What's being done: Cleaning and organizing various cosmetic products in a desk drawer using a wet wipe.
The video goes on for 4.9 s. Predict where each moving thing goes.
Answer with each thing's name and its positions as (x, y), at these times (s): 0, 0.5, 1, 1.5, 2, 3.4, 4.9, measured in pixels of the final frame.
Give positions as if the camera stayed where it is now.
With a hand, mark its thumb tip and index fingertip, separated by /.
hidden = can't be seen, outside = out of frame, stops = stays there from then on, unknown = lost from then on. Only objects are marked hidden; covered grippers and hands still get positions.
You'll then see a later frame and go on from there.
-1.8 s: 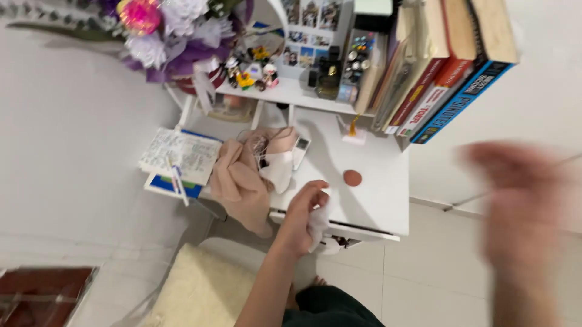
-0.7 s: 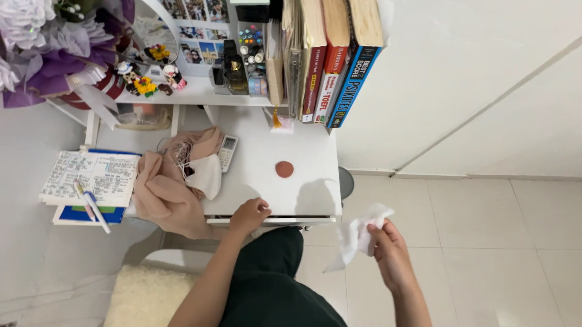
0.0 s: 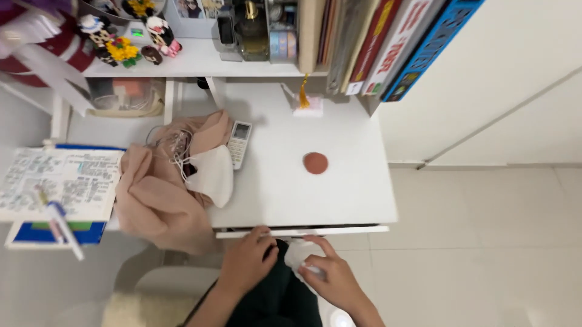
white wet wipe: (303, 256) (299, 238) (313, 241) (316, 239) (319, 241) (362, 275) (337, 291)
white desk drawer: (302, 232) (317, 211) (325, 194) (327, 201) (324, 204) (327, 215) (333, 231)
left hand: (275, 250)/(271, 246) (288, 252)/(277, 247) (300, 261)/(291, 237) (291, 266)/(283, 240) (305, 282)/(291, 236) (306, 312)/(288, 279) (278, 242)/(277, 227)
right hand: (301, 270)/(306, 272) (297, 236)/(303, 236) (321, 225)/(321, 230) (335, 225)/(329, 235) (330, 230)/(330, 242) (365, 226)/(363, 226) (346, 248)/(346, 244)

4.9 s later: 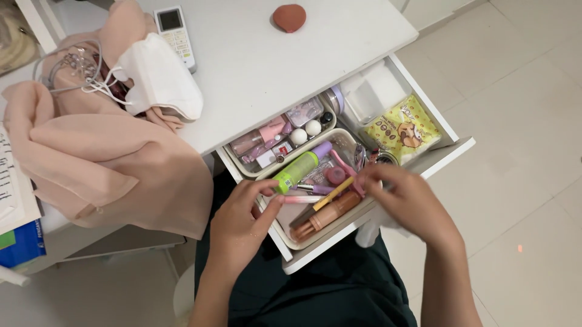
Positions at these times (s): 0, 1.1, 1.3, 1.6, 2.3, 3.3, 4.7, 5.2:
white wet wipe: (375, 227) (367, 253) (371, 261) (371, 251) (345, 212) (319, 192) (320, 199) (317, 199)
left hand: (286, 200)/(278, 184) (289, 178)/(281, 165) (289, 172)/(280, 165) (287, 166)/(280, 165) (278, 166)/(277, 162) (242, 157)/(229, 147) stops
right hand: (368, 176)/(366, 173) (363, 243)/(357, 234) (360, 246)/(353, 227) (341, 214)/(337, 197) (297, 164)/(287, 149) (282, 145)/(284, 142) (288, 154)/(289, 147) (283, 149)/(281, 146)

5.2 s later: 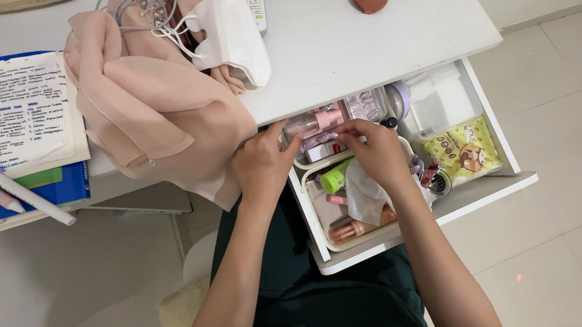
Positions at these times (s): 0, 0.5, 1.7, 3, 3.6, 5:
white wet wipe: (366, 195) (366, 197) (393, 168) (518, 204) (468, 152) (450, 186)
green bottle with purple cap: (337, 176) (337, 176) hidden (368, 142) (452, 193) (462, 199)
left hand: (297, 136)/(285, 122) (297, 136)/(285, 120) (361, 161)/(350, 132) (358, 174)/(351, 144) (433, 225)/(426, 188) (461, 261)/(418, 194)
right hand: (342, 137)/(339, 134) (340, 138)/(342, 129) (450, 166)/(470, 144) (559, 205)/(578, 193) (545, 179)/(500, 143) (483, 181)/(457, 178)

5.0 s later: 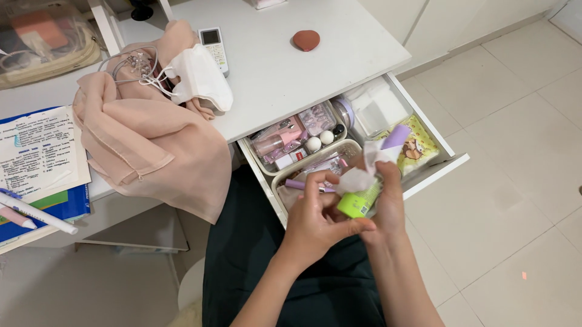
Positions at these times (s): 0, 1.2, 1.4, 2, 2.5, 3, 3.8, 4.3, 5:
white wet wipe: (364, 170) (311, 210) (332, 192) (319, 192) (327, 193) (381, 181) (377, 186) (386, 185) (381, 175)
green bottle with purple cap: (371, 177) (273, 181) (239, 169) (302, 157) (305, 162) (306, 178) stops
metal keychain with charms: (364, 167) (364, 167) (364, 167) (364, 167) (364, 167) (364, 167) (353, 175) (350, 175) (351, 170)
left hand: (366, 221)/(337, 180) (264, 160)/(280, 163) (210, 140)/(226, 145) (313, 171)/(307, 146) (310, 176)/(316, 161) (293, 195)/(294, 175) (294, 193)/(290, 182) (290, 193)/(283, 190) (327, 190)/(324, 184)
right hand: (384, 161)/(368, 163) (299, 229)/(296, 212) (324, 208)/(317, 192) (327, 203)/(315, 185) (331, 204)/(316, 193) (372, 190)/(361, 176) (370, 193)/(359, 178) (377, 190)/(367, 177) (370, 184)/(366, 173)

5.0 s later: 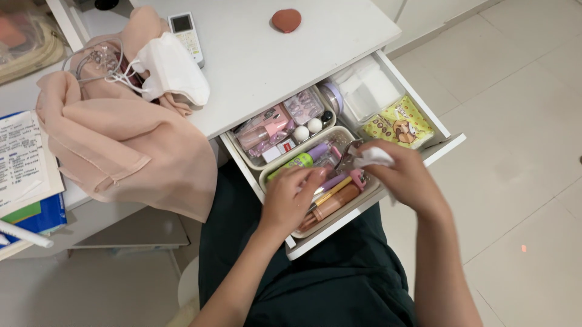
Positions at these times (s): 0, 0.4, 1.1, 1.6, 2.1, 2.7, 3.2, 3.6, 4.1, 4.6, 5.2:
white wet wipe: (375, 159) (386, 169) (346, 180) (317, 133) (285, 117) (278, 123) (380, 145) (441, 163) (447, 160) (436, 158) (432, 159)
metal keychain with charms: (343, 155) (334, 164) (316, 158) (285, 140) (257, 131) (251, 127) (257, 122) stops
small round pink cosmetic: (314, 181) (314, 181) (314, 181) (314, 181) (314, 181) (314, 181) (314, 181) (335, 160) (351, 146) (350, 141) (343, 145)
left hand: (320, 177)/(316, 171) (339, 174)/(347, 164) (317, 179)/(309, 150) (286, 167)/(289, 140) (257, 166)/(242, 142) (255, 168)/(241, 147) (311, 192)/(310, 181) (321, 178)/(325, 171) (343, 158)/(339, 148) (335, 142)/(345, 133) (313, 209)/(312, 200)
right hand: (364, 169)/(359, 157) (366, 179)/(359, 169) (342, 157)/(333, 160) (311, 145)/(307, 132) (278, 128)/(269, 118) (278, 130)/(267, 116) (399, 133)/(371, 112) (488, 150)/(455, 135) (493, 146)/(463, 131) (479, 141)/(450, 126) (477, 144)/(442, 130)

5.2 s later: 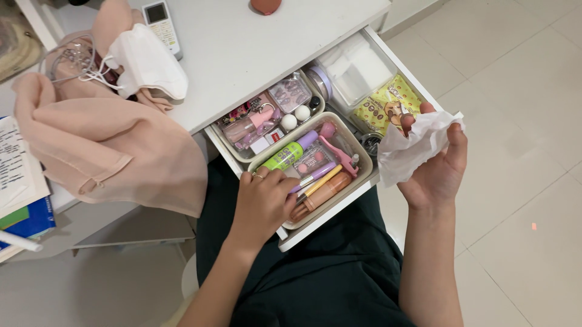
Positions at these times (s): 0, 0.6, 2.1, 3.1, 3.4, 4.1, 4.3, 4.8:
white wet wipe: (416, 144) (413, 150) (316, 163) (299, 208) (288, 212) (314, 143) (334, 132) (392, 160)
slim purple cosmetic tube: (312, 177) (315, 171) (299, 160) (293, 156) (262, 182) (290, 170) (293, 169) (296, 173)
left hand: (298, 198)/(296, 189) (302, 202)/(300, 176) (307, 179)/(312, 186) (275, 222)/(268, 167) (237, 177)/(256, 171) (272, 189)/(264, 181) (273, 189)/(262, 179) (278, 188)/(261, 181)
right hand: (462, 125)/(426, 112) (457, 131)/(421, 111) (334, 97)/(340, 137) (293, 179)/(298, 199) (274, 207)/(277, 216) (310, 148)/(311, 140) (326, 137)/(330, 129) (397, 136)/(382, 136)

